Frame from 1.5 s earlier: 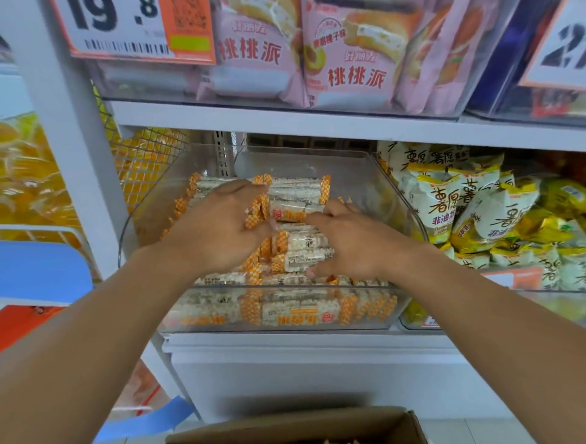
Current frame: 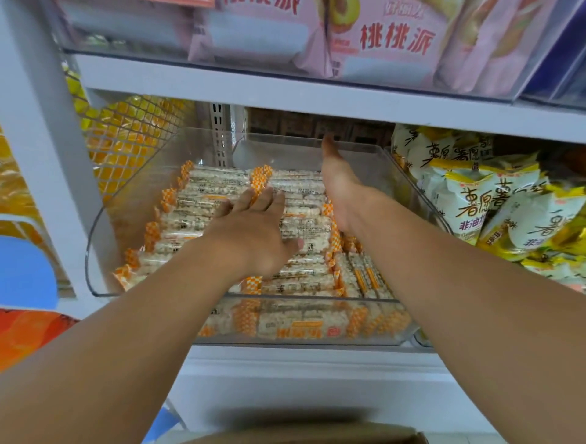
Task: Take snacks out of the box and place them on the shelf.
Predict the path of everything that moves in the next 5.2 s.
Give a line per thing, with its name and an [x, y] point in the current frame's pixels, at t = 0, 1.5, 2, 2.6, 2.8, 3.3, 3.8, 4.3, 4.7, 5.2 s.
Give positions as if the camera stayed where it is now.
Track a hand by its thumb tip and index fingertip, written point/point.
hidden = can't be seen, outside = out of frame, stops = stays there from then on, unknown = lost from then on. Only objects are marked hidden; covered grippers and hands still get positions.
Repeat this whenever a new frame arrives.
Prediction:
bunch of orange-and-white snack bars: hidden hidden hidden outside outside [357, 211] [317, 261] [299, 264] [296, 271] [296, 271]
left hand: [303, 236]/[282, 187] outside outside outside [333, 416]/[338, 407] [359, 216]/[326, 173] [305, 281]/[301, 232] [280, 271]/[280, 203] [250, 271]/[263, 203] [257, 272]/[252, 202]
right hand: [324, 138]/[326, 163] outside outside outside outside [364, 263]/[354, 185] [333, 287]/[319, 216] [311, 277]/[324, 204] [297, 266]/[274, 223] [292, 268]/[276, 225]

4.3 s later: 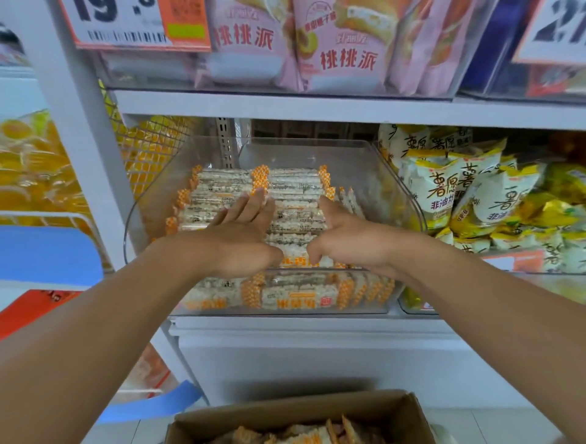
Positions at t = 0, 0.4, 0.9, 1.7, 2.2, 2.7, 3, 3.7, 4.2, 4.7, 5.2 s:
orange-and-white wrapped rice bar: hidden hidden hidden hidden hidden hidden outside [353, 232] [338, 241] [310, 276] [311, 278]
pair of orange-and-white snack bars: hidden hidden hidden hidden hidden hidden outside [296, 202] [299, 189] [301, 191] [319, 196]
left hand: [279, 253]/[278, 196] [254, 255]/[264, 197] [261, 255]/[254, 197] outside/[258, 424] outside outside outside [294, 235]/[275, 217] [298, 231]/[286, 229] [299, 229]/[285, 212] [315, 259]/[314, 204]
right hand: [305, 256]/[317, 195] [292, 246]/[272, 212] [288, 248]/[274, 214] outside/[331, 443] outside outside outside [377, 212]/[368, 208] [363, 224]/[356, 219] [333, 248]/[330, 242] [337, 219]/[345, 143]

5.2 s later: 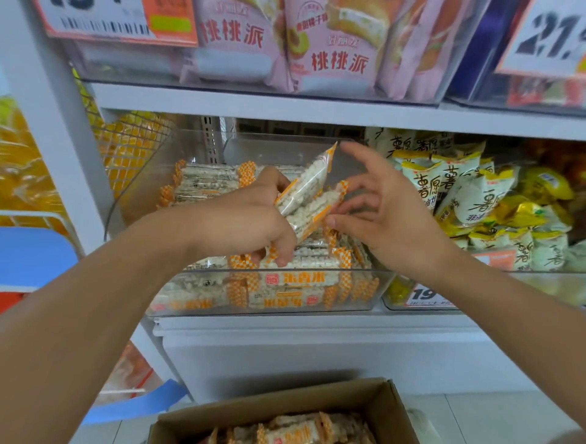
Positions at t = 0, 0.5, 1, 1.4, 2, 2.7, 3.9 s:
pair of orange-and-white snack bars: [308, 198] [313, 224] [357, 188] [329, 174] [329, 169] [290, 172] hidden
left hand: [304, 261]/[302, 205] [319, 279]/[325, 231] [302, 174]/[286, 147] [300, 244]/[291, 207] [301, 245]/[292, 207] [277, 216]/[258, 182] [284, 228]/[263, 192]
right hand: [325, 221]/[334, 144] [324, 242]/[330, 203] [356, 212]/[364, 169] [347, 175]/[346, 168] [328, 212]/[343, 194] [311, 181]/[300, 166] [300, 130]/[307, 161]

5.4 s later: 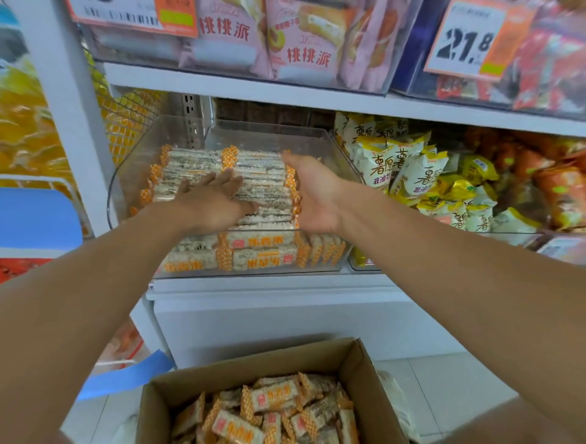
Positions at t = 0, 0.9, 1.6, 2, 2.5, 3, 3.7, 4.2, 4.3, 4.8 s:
small bunch of orange-and-white snack bars: hidden hidden hidden outside [300, 282] [312, 161] [299, 174] [295, 167] [296, 165] [302, 169]
left hand: [258, 200]/[244, 175] [276, 239]/[265, 236] outside outside [315, 265]/[330, 277] [293, 172]/[281, 153] [278, 206]/[266, 179] stops
right hand: [265, 160]/[277, 176] [362, 225]/[349, 257] outside/[337, 435] outside [318, 248]/[314, 274] [319, 151]/[311, 130] [295, 176]/[306, 184] [316, 180]/[304, 174] [317, 179]/[307, 171] [299, 153]/[300, 158]

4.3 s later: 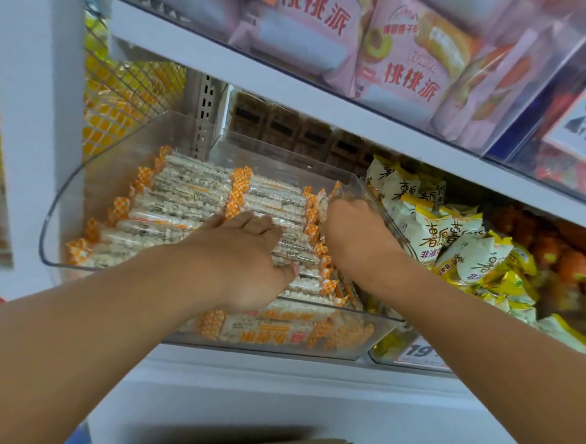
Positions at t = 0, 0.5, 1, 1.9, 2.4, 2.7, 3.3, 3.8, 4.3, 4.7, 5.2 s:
small bunch of orange-and-white snack bars: [323, 209] [326, 215] [322, 218] [332, 224] [322, 215] [320, 219] [327, 220] [332, 214] [336, 217] [327, 223] [328, 221]
left hand: [300, 260]/[285, 219] [301, 261]/[286, 219] [324, 246]/[328, 184] [315, 231]/[335, 207] [290, 230]/[309, 199] [290, 232]/[305, 208] [290, 234]/[307, 208] [309, 233]/[319, 211] [314, 234]/[336, 208] [307, 237]/[318, 193] [309, 237]/[336, 191]
right hand: [346, 232]/[334, 220] [329, 196]/[326, 201] [322, 238]/[308, 191] [353, 229]/[345, 212] [352, 230]/[328, 189] [346, 234]/[324, 182] [374, 222]/[310, 183] [362, 222]/[330, 182] [338, 215]/[345, 210] [332, 220]/[329, 200] [330, 223]/[329, 202]

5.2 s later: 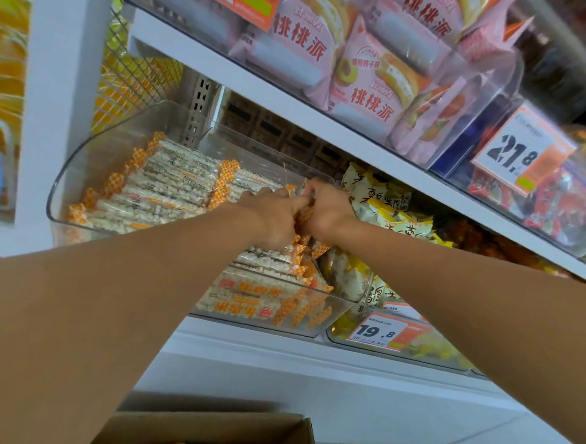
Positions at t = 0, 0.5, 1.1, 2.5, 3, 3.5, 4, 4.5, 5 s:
small bunch of orange-and-white snack bars: [303, 215] [310, 223] [320, 228] [306, 217] [298, 224] [300, 221] [302, 221] [306, 219] [296, 220]
left hand: [284, 227]/[312, 189] [295, 226]/[313, 194] [302, 223]/[308, 217] [290, 219]/[306, 201] [284, 219]/[295, 218] [294, 233]/[284, 221] [278, 217]/[273, 203] [274, 221]/[272, 203] [267, 225]/[267, 208]
right hand: [304, 217]/[305, 199] [320, 220]/[319, 223] [348, 221]/[342, 220] [302, 237]/[299, 218] [293, 222]/[298, 218] [311, 231]/[291, 199] [319, 247]/[329, 250] [318, 215]/[310, 198] [294, 225]/[305, 233]

